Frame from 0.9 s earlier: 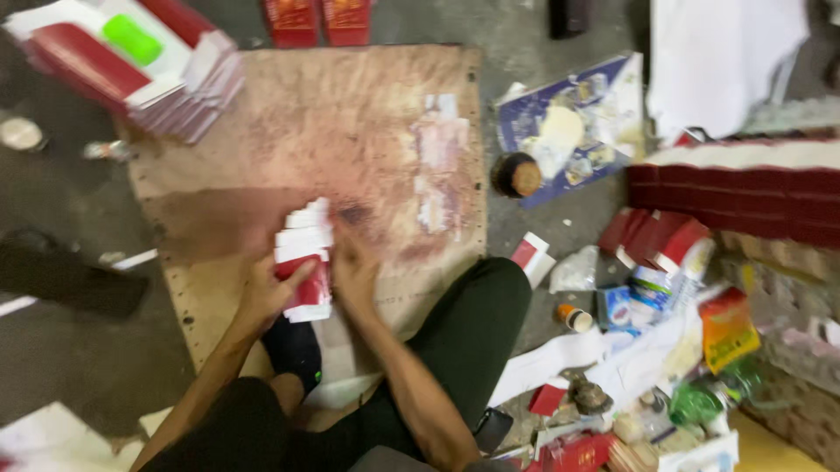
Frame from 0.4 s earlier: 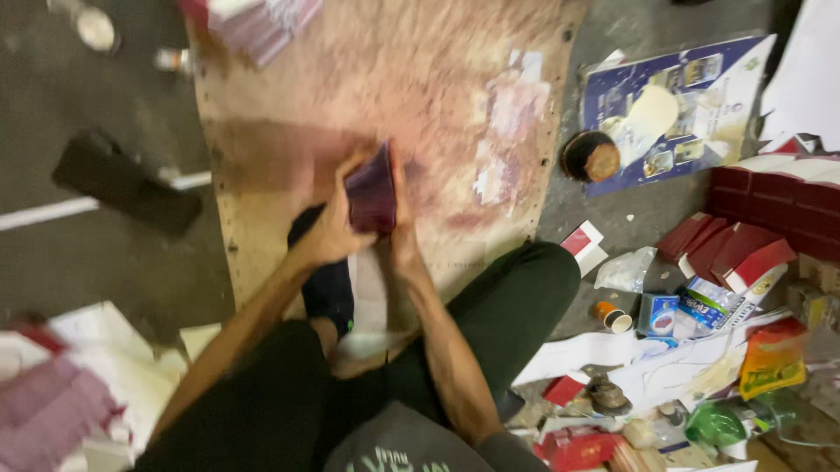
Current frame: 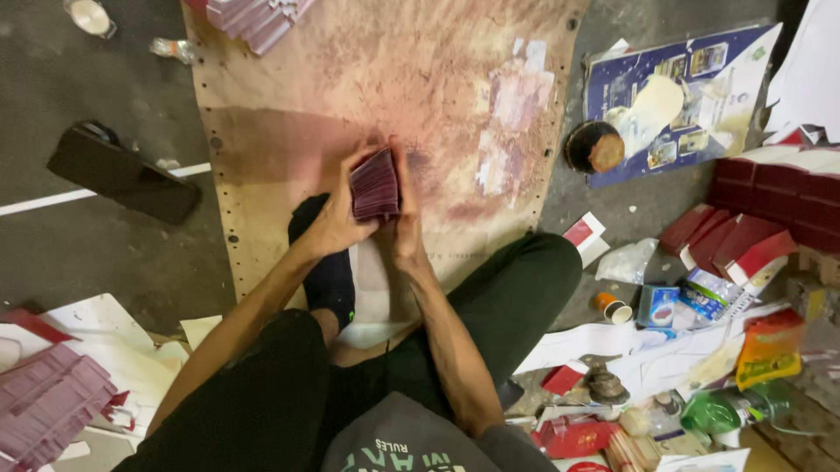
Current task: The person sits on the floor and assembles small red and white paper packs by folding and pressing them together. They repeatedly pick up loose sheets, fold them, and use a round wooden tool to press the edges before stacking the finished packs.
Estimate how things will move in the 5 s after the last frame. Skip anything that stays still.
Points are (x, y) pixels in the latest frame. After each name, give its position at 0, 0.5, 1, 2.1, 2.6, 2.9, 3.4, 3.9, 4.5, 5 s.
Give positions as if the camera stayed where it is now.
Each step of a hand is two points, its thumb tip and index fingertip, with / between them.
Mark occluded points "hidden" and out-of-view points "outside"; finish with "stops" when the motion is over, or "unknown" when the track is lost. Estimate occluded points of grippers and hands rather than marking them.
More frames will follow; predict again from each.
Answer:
stack of red and white paper pack blanks: (374, 185) (372, 175) (379, 198) (351, 187) (335, 202) (349, 196) (328, 206) (330, 198) (352, 160) (381, 203)
left hand: (383, 216)/(369, 144) (357, 187)/(352, 176) (365, 215)/(365, 175) (354, 191)/(332, 155) (342, 181)/(345, 169) (326, 178)/(330, 171) (321, 193)/(324, 184) (335, 203)/(329, 166) (369, 154)/(363, 134) (366, 222)/(373, 206)
right hand: (392, 209)/(408, 155) (402, 190)/(436, 154) (447, 155)/(438, 133) (359, 201)/(415, 154) (346, 217)/(357, 171) (353, 203)/(385, 163) (339, 217)/(338, 182) (358, 206)/(360, 175) (403, 123)/(384, 131) (413, 195)/(391, 194)

